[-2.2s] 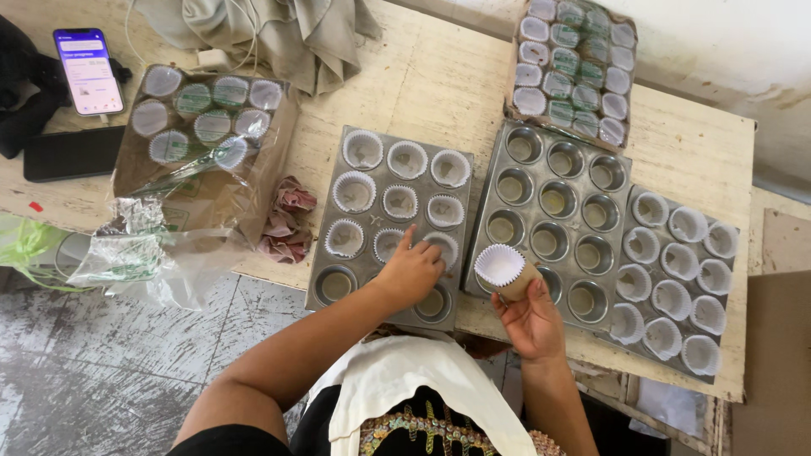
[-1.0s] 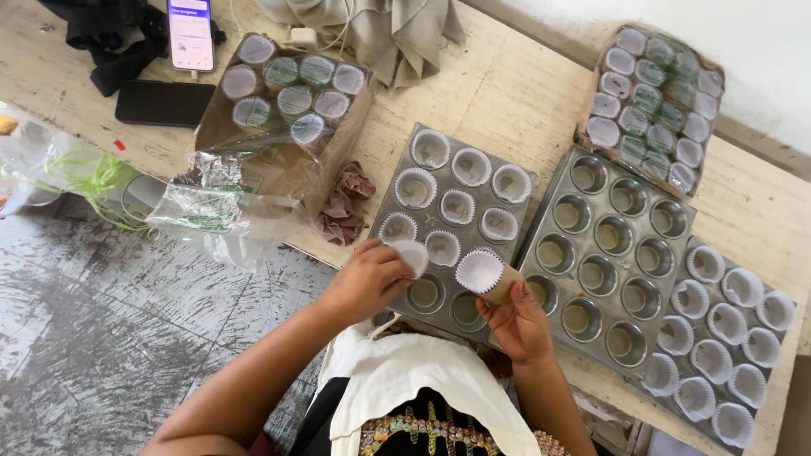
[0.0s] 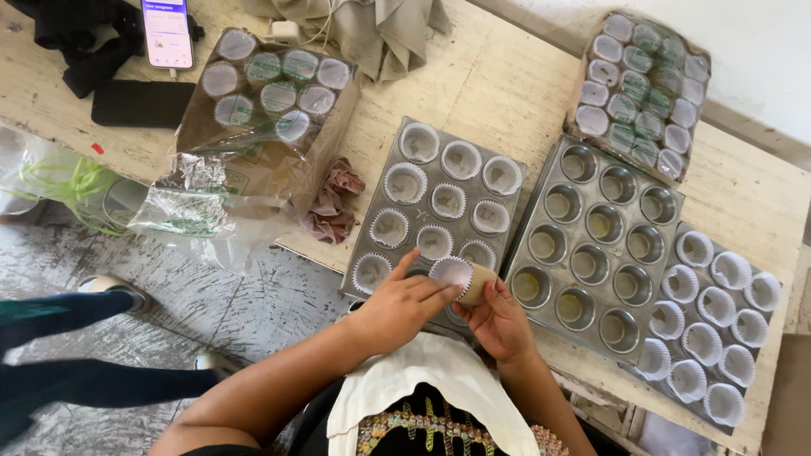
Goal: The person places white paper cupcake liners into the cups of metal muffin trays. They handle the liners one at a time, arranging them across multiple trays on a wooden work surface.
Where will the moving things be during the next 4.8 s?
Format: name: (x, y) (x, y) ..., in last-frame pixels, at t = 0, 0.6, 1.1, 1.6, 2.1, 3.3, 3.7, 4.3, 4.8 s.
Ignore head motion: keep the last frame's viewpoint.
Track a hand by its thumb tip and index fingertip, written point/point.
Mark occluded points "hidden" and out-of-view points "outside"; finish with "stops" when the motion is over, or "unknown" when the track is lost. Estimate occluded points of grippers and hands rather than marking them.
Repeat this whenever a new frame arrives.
stack of white cupcake liners in a cardboard sleeve: (461, 280) (505, 275) (497, 280) (487, 285) (549, 289) (504, 338) (509, 334) (606, 403) outside
metal muffin tray: (440, 222) (440, 222) (440, 222) (440, 222) (440, 222) (439, 218) (439, 218) (530, 242) (722, 334)
white paper cupcake liner: (478, 256) (478, 256) (478, 256) (478, 256) (478, 256) (478, 256) (480, 251) (577, 280) (756, 387)
white paper cupcake liner: (373, 272) (373, 272) (373, 272) (373, 272) (373, 272) (373, 272) (374, 270) (456, 305) (641, 370)
white paper cupcake liner: hidden (427, 281) (427, 283) (419, 280) (419, 280) (419, 280) (423, 285) (523, 325) (695, 405)
white paper cupcake liner: hidden hidden hidden hidden (480, 287) (464, 299) (471, 300) (561, 337) (723, 430)
left hand: (432, 308)/(456, 288) (418, 303)/(428, 296) (439, 324)/(430, 294) (459, 302)/(485, 291) (464, 311)/(475, 306) (353, 241)/(351, 232) (356, 238)/(354, 235) (431, 273)/(429, 258) (632, 342)/(624, 323)
right hand: (495, 283)/(476, 269) (539, 285)/(529, 273) (532, 289)/(522, 277) (519, 291)/(504, 277) (588, 300)/(566, 283) (518, 308)/(493, 301) (527, 308)/(503, 301) (636, 370)/(590, 336) outside/(765, 450)

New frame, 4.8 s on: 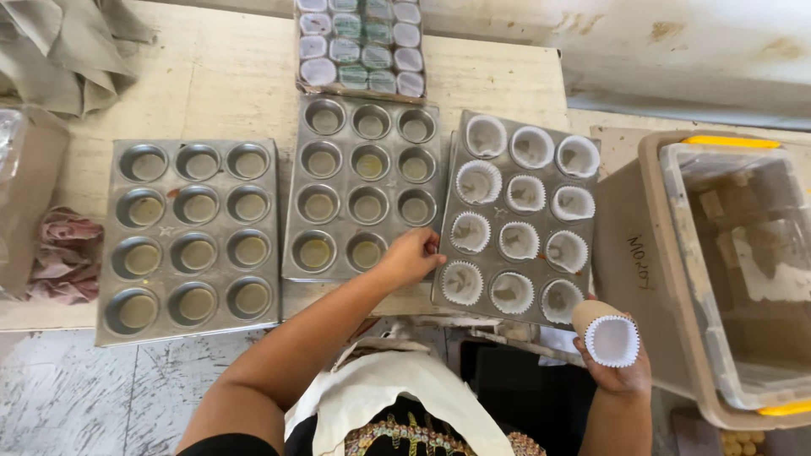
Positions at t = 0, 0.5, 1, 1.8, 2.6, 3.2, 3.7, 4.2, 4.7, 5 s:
stack of white cupcake liners in a cardboard sleeve: (607, 334) (596, 306) (591, 306) (359, 283) (281, 262) (283, 256) (273, 268) (269, 263) (275, 262) (290, 258)
white paper cupcake liner: (566, 251) (564, 248) (549, 237) stops
white paper cupcake liner: (461, 282) (479, 277) (467, 268) stops
white paper cupcake liner: (512, 293) (525, 285) (508, 273) stops
white paper cupcake liner: (561, 301) (566, 289) (549, 278) stops
white paper cupcake liner: hidden hidden hidden hidden (213, 258) (158, 171) (155, 169) (131, 167) stops
left hand: (444, 261)/(434, 246) (461, 260)/(449, 251) (470, 260)/(460, 249) (307, 317)/(309, 313) (209, 287)/(213, 277) (157, 199)/(154, 187) (192, 190)/(174, 179) (204, 252)/(200, 222) (203, 281)/(212, 275) (198, 222)/(202, 212)
right hand: (630, 317)/(598, 302) (617, 299)/(597, 293) (609, 295)/(583, 285) (381, 263)/(360, 262) (300, 241)/(283, 242) (308, 235)/(293, 234) (299, 243)/(282, 244) (296, 240)/(278, 242) (299, 242)/(281, 245) (318, 240)/(302, 240)

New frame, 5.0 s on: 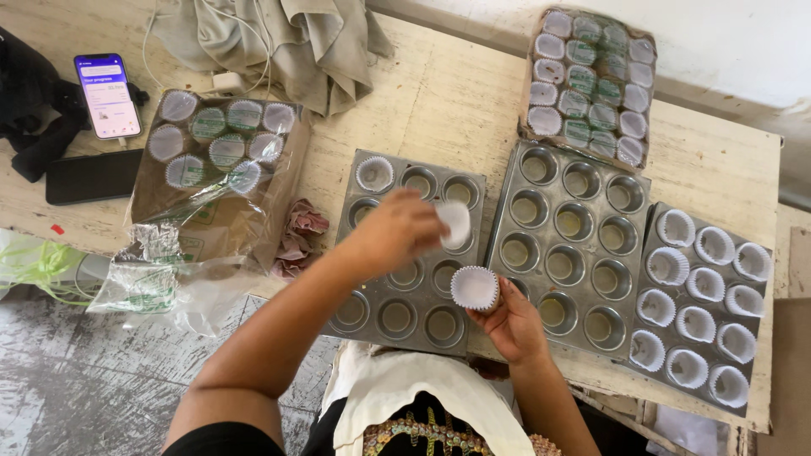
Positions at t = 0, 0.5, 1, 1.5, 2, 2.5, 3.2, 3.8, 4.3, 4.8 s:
stack of white cupcake liners in a cardboard sleeve: (475, 289) (478, 297) (477, 291) (487, 285) (495, 294) (470, 289) (450, 286) (448, 288) (447, 289) (478, 285)
white paper cupcake liner: (451, 224) (420, 178) stops
white paper cupcake liner: hidden hidden hidden (475, 233) (462, 189) stops
left hand: (433, 247)/(439, 238) (428, 205)/(420, 195) (450, 308)/(471, 301) (461, 258)/(464, 250) (467, 217)/(460, 205) (448, 320)/(465, 295) (377, 240)/(377, 233) (400, 244)/(389, 221) (420, 313)/(433, 308) (412, 243)/(414, 238)
right hand: (509, 281)/(490, 276) (513, 288)/(494, 283) (506, 285)/(487, 279) (522, 284)/(506, 278) (530, 293)/(512, 284) (497, 282)/(478, 275) (484, 276)/(467, 270) (484, 279)/(465, 274) (479, 279)/(462, 275) (516, 282)/(499, 274)

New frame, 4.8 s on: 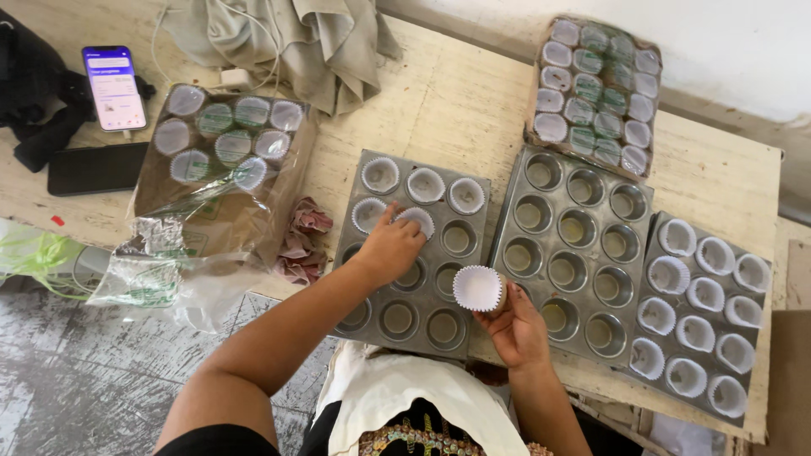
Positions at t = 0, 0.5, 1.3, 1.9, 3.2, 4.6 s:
stack of white cupcake liners in a cardboard sleeve: (479, 289) (485, 293) (509, 295) (491, 290) (455, 288) (475, 294)
left hand: (415, 245)/(417, 240) (470, 316)/(474, 287) (456, 249)/(465, 244) (468, 312)/(485, 294) (389, 292)/(372, 261) (431, 304)/(415, 276)
right hand: (518, 286)/(501, 279) (519, 290)/(502, 283) (546, 300)/(533, 291) (524, 292)/(508, 284) (493, 288)/(476, 280) (512, 294)/(497, 286)

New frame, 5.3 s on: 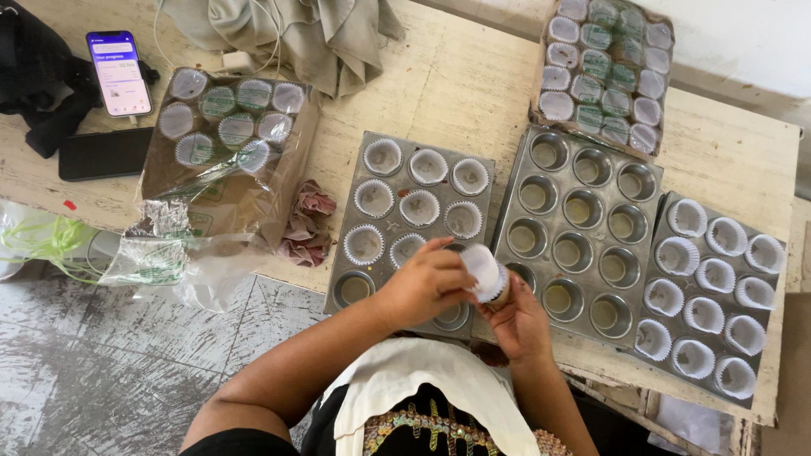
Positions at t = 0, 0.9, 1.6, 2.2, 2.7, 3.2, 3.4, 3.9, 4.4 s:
stack of white cupcake liners in a cardboard sleeve: (490, 281) (494, 274) (429, 273) (433, 276) (434, 285) (480, 272) (480, 274) (482, 285) (490, 289)
white paper cupcake liner: (478, 266) (457, 258) stops
white paper cupcake liner: hidden hidden (385, 276) (348, 284) (354, 289) stops
left hand: (468, 300)/(471, 284) (445, 277)/(455, 256) (386, 315)/(384, 299) (375, 316)/(365, 296) (404, 313)/(421, 303) (398, 322)/(401, 313) (409, 324)/(407, 310) (462, 312)/(484, 305) (476, 319)/(490, 310)
right hand: (522, 278)/(506, 271) (530, 274)/(515, 265) (461, 263)/(445, 259) (469, 271)/(457, 265) (467, 276)/(455, 273) (516, 275)/(506, 271) (515, 278)/(506, 272) (517, 283)/(504, 276) (522, 289)/(508, 279)

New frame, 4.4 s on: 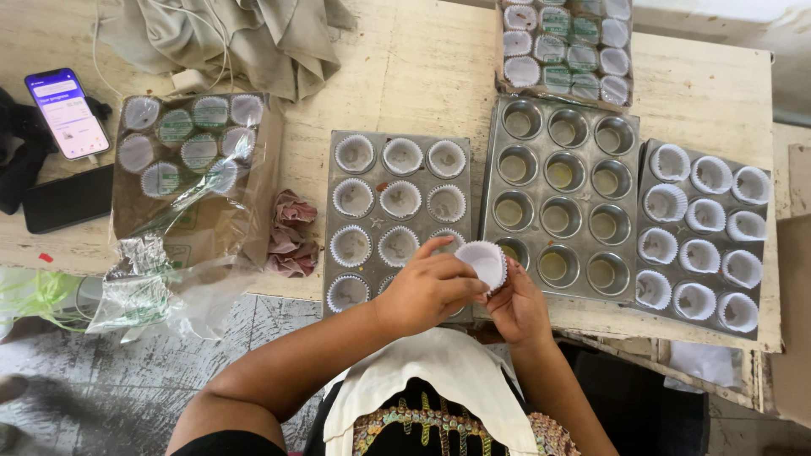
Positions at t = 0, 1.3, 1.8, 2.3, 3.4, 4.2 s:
stack of white cupcake liners in a cardboard sleeve: (483, 267) (488, 312) (513, 314) (639, 355) (791, 358) (713, 329)
metal muffin tray: (398, 223) (400, 220) (410, 215) (517, 214) (710, 256) (717, 241)
white paper cupcake liner: (355, 153) (355, 153) (362, 144) (468, 113) (683, 177) (682, 164)
white paper cupcake liner: (402, 156) (402, 156) (410, 147) (525, 121) (727, 191) (725, 177)
white paper cupcake liner: (445, 158) (445, 158) (454, 149) (578, 128) (762, 203) (767, 188)
white paper cupcake liner: (352, 198) (352, 198) (361, 186) (465, 171) (675, 215) (677, 206)
white paper cupcake liner: (399, 199) (399, 199) (410, 188) (522, 176) (717, 229) (721, 218)
white paper cupcake liner: (446, 203) (446, 203) (457, 191) (576, 183) (756, 243) (764, 231)
white paper cupcake liner: (350, 246) (350, 246) (360, 233) (460, 232) (663, 257) (671, 248)
white paper cupcake liner: (398, 246) (398, 246) (411, 235) (519, 236) (708, 271) (717, 262)
white paper cupcake liner: (446, 242) (446, 242) (459, 237) (576, 241) (749, 284) (760, 273)
white paper cupcake liner: (347, 294) (347, 294) (356, 286) (460, 298) (655, 302) (666, 293)
white paper cupcake liner: (389, 286) (389, 286) (405, 288) (539, 307) (712, 319) (712, 303)
white paper cupcake liner: (480, 265) (451, 290) (466, 285) (571, 301) (741, 327) (759, 319)
left hand: (471, 301)/(484, 290) (322, 261)/(323, 249) (336, 256)/(337, 243) (422, 260)/(419, 240) (630, 271)/(618, 261) (732, 367)/(779, 347)
right hand: (514, 262)/(499, 254) (501, 291)/(480, 286) (524, 287)/(497, 283) (646, 314)/(608, 293) (799, 354)/(786, 342) (724, 314)/(693, 299)

